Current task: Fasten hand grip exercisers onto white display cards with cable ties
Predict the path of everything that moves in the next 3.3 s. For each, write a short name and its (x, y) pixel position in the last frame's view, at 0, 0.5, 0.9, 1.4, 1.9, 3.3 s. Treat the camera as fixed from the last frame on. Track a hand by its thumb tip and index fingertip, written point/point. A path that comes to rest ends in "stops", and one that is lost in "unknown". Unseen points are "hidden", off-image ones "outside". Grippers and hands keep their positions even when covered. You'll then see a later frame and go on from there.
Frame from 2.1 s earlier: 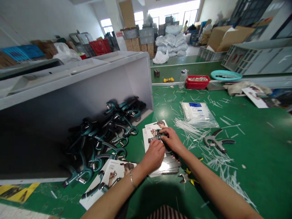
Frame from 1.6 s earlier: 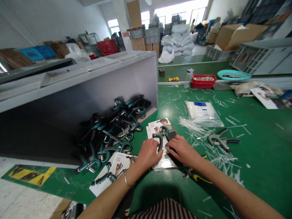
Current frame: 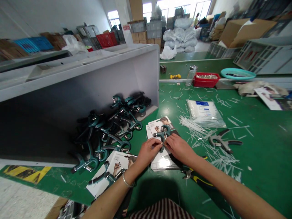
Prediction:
teal hand grip exerciser: (163, 134) (163, 133) (164, 133) (164, 135) (169, 139) (159, 127)
white printed display card: (161, 137) (161, 137) (162, 137) (164, 137) (168, 142) (158, 129)
yellow-handled cutting pliers: (193, 175) (193, 175) (193, 175) (193, 175) (209, 158) (177, 149)
left hand: (161, 145)/(163, 145) (160, 145)/(161, 148) (161, 147)/(162, 147) (154, 143)/(152, 141) (165, 139)/(164, 135) (158, 135)/(153, 133)
right hand: (165, 143)/(166, 146) (163, 146)/(163, 146) (164, 146)/(165, 148) (185, 156)/(183, 145) (210, 163)/(203, 160) (180, 155)/(177, 143)

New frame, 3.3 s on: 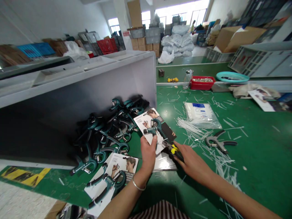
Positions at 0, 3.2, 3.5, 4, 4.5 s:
teal hand grip exerciser: (156, 128) (97, 167) stops
white printed display card: (155, 130) (99, 165) stops
yellow-handled cutting pliers: (174, 150) (190, 153) stops
white printed display card: hidden (157, 143) (159, 142) (160, 141) (147, 146)
white cable tie: hidden hidden (196, 127) (188, 132) (159, 139)
left hand: (155, 137)/(150, 134) (150, 144)/(145, 137) (151, 142)/(149, 137) (151, 142)/(150, 137) (141, 142)/(141, 137)
right hand: (176, 156)/(174, 144) (192, 131)/(192, 132) (198, 127)/(197, 130) (191, 129)/(189, 133) (165, 132)/(166, 133)

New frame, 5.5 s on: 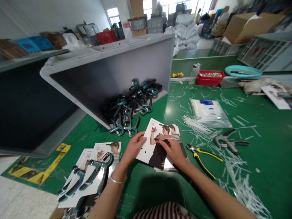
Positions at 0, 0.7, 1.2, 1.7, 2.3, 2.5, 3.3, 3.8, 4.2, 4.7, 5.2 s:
white printed display card: (154, 145) (157, 148) (156, 146) (157, 145) (155, 145) (155, 145) (153, 145) (155, 145) (159, 137) (162, 143) (162, 143)
left hand: (147, 137)/(148, 133) (151, 154)/(153, 148) (152, 148)/(152, 149) (152, 147)/(152, 147) (151, 147)/(150, 148) (152, 145)/(150, 148) (145, 140)/(149, 139) (152, 142)/(152, 134) (151, 137)/(152, 131) (148, 135)/(148, 132) (148, 134)/(149, 132)
right hand: (161, 141)/(160, 140) (160, 143)/(158, 144) (160, 139)/(159, 140) (163, 141)/(159, 141) (163, 144)/(157, 143) (164, 144)/(158, 144) (158, 148)/(155, 147) (184, 132)/(182, 131) (193, 128)/(193, 129) (196, 123)/(195, 124) (194, 122)/(194, 125)

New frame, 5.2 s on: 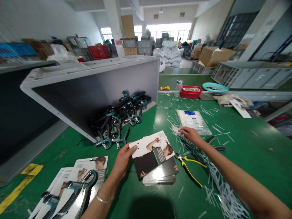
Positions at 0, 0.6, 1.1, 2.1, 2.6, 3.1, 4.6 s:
white printed display card: (151, 154) (157, 154) (156, 157) (158, 162) (158, 163) (161, 168) (155, 147)
white cable tie: (178, 131) (171, 129) (150, 142) (149, 140) (149, 143) (148, 152) (137, 144)
left hand: (138, 146)/(138, 143) (141, 144)/(142, 140) (145, 144)/(146, 138) (140, 156)/(145, 155) (145, 154)/(148, 151) (146, 154)/(143, 147) (140, 154)/(137, 153)
right hand: (181, 131)/(180, 134) (178, 125)/(177, 126) (157, 143)/(152, 142) (149, 143)/(149, 144) (149, 146)/(148, 146) (149, 157)/(148, 153) (166, 139)/(163, 136)

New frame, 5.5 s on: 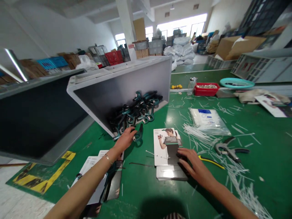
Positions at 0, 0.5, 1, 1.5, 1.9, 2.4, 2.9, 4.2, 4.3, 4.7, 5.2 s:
teal hand grip exerciser: (137, 134) (167, 142) (163, 145) (165, 145) (166, 145) (165, 145) (165, 145) (164, 145) (164, 145) (162, 141) (163, 142)
white cable tie: (150, 153) (150, 153) (150, 153) (150, 153) (150, 153) (150, 153) (150, 153) (150, 153) (150, 153) (150, 153) (161, 156)
left hand: (136, 136)/(139, 133) (164, 139)/(164, 136) (161, 139)/(164, 137) (166, 141)/(168, 141) (165, 141)/(168, 141) (165, 142)/(167, 142) (165, 140)/(167, 140) (164, 140)/(165, 141) (163, 138)/(163, 140) (169, 155)/(170, 157) (161, 158)/(159, 156)
right hand: (182, 160)/(178, 153) (170, 143)/(176, 142) (170, 152)/(168, 151) (167, 144)/(167, 147) (166, 147)/(167, 150) (165, 144)/(166, 146) (166, 146)/(167, 148) (165, 142)/(165, 145) (166, 143)/(164, 143) (166, 141)/(164, 136) (166, 158)/(166, 158)

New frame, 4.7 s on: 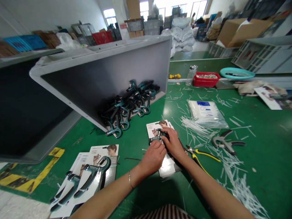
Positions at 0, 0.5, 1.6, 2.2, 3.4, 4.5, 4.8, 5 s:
yellow-handled cutting pliers: (196, 154) (196, 154) (196, 154) (196, 154) (196, 154) (198, 148) (186, 149) (182, 150)
white printed display card: (158, 139) (160, 141) (163, 139) (162, 139) (163, 139) (168, 139) stops
teal hand grip exerciser: (159, 136) (160, 138) (163, 137) (163, 136) (164, 137) (166, 136) stops
white cable tie: (145, 150) (158, 152) (164, 149) (164, 149) (166, 147) hidden hidden hidden
left hand: (166, 151)/(167, 153) (158, 154)/(156, 152) (161, 150)/(162, 151) (163, 150)/(164, 153) (163, 149)/(162, 145) (159, 140)/(155, 136) stops
right hand: (163, 136)/(161, 131) (163, 154)/(163, 154) (167, 148)/(169, 151) (165, 149)/(166, 151) (170, 150)/(168, 152) (203, 157)/(200, 156) (192, 159)/(186, 156) (191, 157)/(183, 150)

